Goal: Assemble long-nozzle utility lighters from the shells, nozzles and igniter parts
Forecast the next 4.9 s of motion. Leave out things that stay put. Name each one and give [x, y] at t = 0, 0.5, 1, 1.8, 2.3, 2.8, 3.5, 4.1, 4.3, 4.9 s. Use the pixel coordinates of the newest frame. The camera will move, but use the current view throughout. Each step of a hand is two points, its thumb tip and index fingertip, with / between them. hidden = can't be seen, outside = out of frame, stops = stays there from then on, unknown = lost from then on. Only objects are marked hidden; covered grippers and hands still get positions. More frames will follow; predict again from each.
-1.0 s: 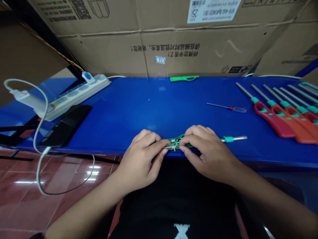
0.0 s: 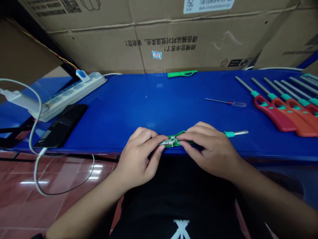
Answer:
left hand: [163, 148]/[170, 138] [162, 148]/[171, 138] [162, 149]/[170, 138] [165, 148]/[173, 138] [166, 148]/[173, 138] [165, 149]/[172, 139] [168, 148]/[173, 142] [171, 145]/[174, 142] [172, 148]/[174, 144] [171, 149]/[173, 143]
right hand: [183, 141]/[177, 141] [182, 142]/[179, 144] [182, 143]/[180, 146] [182, 142]/[180, 144] [182, 142]/[180, 144] [184, 141]/[180, 139] [212, 142]/[206, 137] [212, 141]/[207, 137] [211, 141]/[207, 138] [209, 143]/[204, 133]

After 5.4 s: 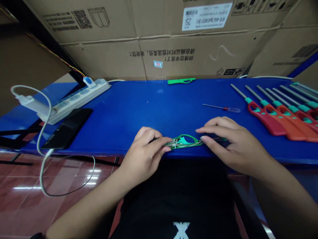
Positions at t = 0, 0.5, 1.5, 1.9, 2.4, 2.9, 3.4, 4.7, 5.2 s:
left hand: [168, 147]/[172, 139] [166, 153]/[175, 146] [170, 149]/[173, 142] [171, 144]/[172, 142] [172, 144]/[173, 141] [172, 142]/[175, 140] [174, 144]/[174, 141] [172, 144]/[170, 141] [171, 146]/[169, 141]
right hand: [201, 141]/[195, 134] [185, 144]/[178, 150] [181, 144]/[176, 147] [182, 142]/[176, 145] [181, 142]/[177, 145] [180, 141]/[177, 143] [181, 141]/[178, 143] [187, 149]/[179, 143] [186, 149]/[179, 143]

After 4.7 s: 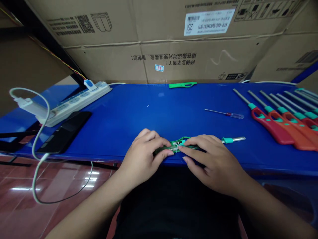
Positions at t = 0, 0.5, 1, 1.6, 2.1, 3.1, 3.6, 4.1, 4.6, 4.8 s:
left hand: [172, 151]/[170, 148] [171, 153]/[169, 148] [171, 154]/[170, 150] [171, 152]/[171, 148] [171, 152]/[171, 147] [171, 152]/[171, 148] [172, 152]/[171, 148] [171, 151]/[171, 147] [170, 152]/[171, 146] [162, 150]/[171, 145]
right hand: [188, 157]/[180, 150] [187, 156]/[180, 150] [186, 148]/[176, 151] [190, 150]/[179, 150] [182, 148]/[181, 147] [184, 145]/[179, 149] [186, 149]/[182, 152] [180, 147]/[179, 147] [177, 145]/[175, 144] [176, 146]/[177, 144]

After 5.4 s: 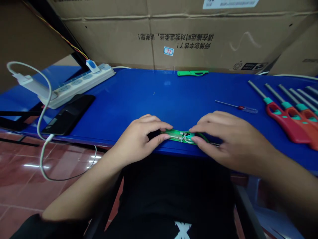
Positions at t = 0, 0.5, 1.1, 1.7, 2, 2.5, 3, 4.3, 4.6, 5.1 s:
left hand: [168, 136]/[174, 128] [164, 140]/[174, 119] [166, 140]/[168, 136] [170, 135]/[173, 132] [170, 137]/[171, 137] [170, 137]/[172, 136] [171, 136]/[188, 137] [175, 138]/[191, 140] [173, 139]/[192, 142] [168, 138]/[185, 141]
right hand: [194, 137]/[188, 133] [172, 138]/[164, 138] [182, 133]/[178, 129] [202, 141]/[194, 136] [195, 142]/[188, 141] [199, 143]/[195, 141] [200, 144]/[196, 141] [201, 147]/[197, 144] [202, 148]/[198, 146] [202, 147]/[196, 142]

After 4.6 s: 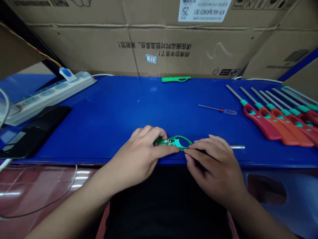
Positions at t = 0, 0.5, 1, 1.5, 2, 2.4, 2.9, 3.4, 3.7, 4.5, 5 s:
green lighter shell cover: [175, 79] [175, 79] [175, 79] [175, 79] [175, 79] [175, 79] [175, 79] [175, 79] [175, 79] [174, 79] [170, 100]
left hand: [159, 149]/[180, 150] [154, 148]/[172, 149] [155, 148]/[174, 148] [157, 149]/[174, 149] [166, 153]/[174, 150] [161, 153]/[166, 143] [154, 151]/[163, 145] [149, 155]/[161, 139] [138, 151]/[146, 145] [144, 88]/[145, 87] [158, 99]/[159, 83]
right hand: [190, 155]/[185, 154] [190, 154]/[184, 149] [185, 158]/[180, 152] [183, 153]/[178, 151] [187, 156]/[181, 149] [184, 151]/[179, 144] [225, 137]/[223, 131] [209, 146]/[204, 140] [204, 149]/[198, 142] [183, 88]/[180, 82] [181, 97]/[173, 92]

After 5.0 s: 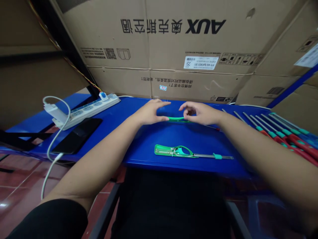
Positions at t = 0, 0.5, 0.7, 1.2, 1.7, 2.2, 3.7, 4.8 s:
green lighter body with metal nozzle: [184, 153] [184, 153] [184, 153] [183, 153] [183, 155] [183, 162] [185, 154] [180, 151]
green lighter shell cover: [177, 119] [178, 139] [178, 151] [176, 149] [176, 152] [175, 160] [178, 152] [174, 148]
left hand: [167, 118]/[169, 106] [172, 135]/[173, 134] [168, 155]/[171, 141] [166, 156]/[170, 144] [167, 163]/[170, 152] [162, 169]/[169, 159] [171, 157]/[175, 149] [163, 153]/[169, 144]
right hand: [185, 117]/[179, 113] [192, 145]/[188, 135] [189, 156]/[183, 147] [186, 154]/[181, 147] [186, 156]/[181, 149] [184, 164]/[177, 154] [181, 155]/[176, 147] [187, 156]/[184, 150]

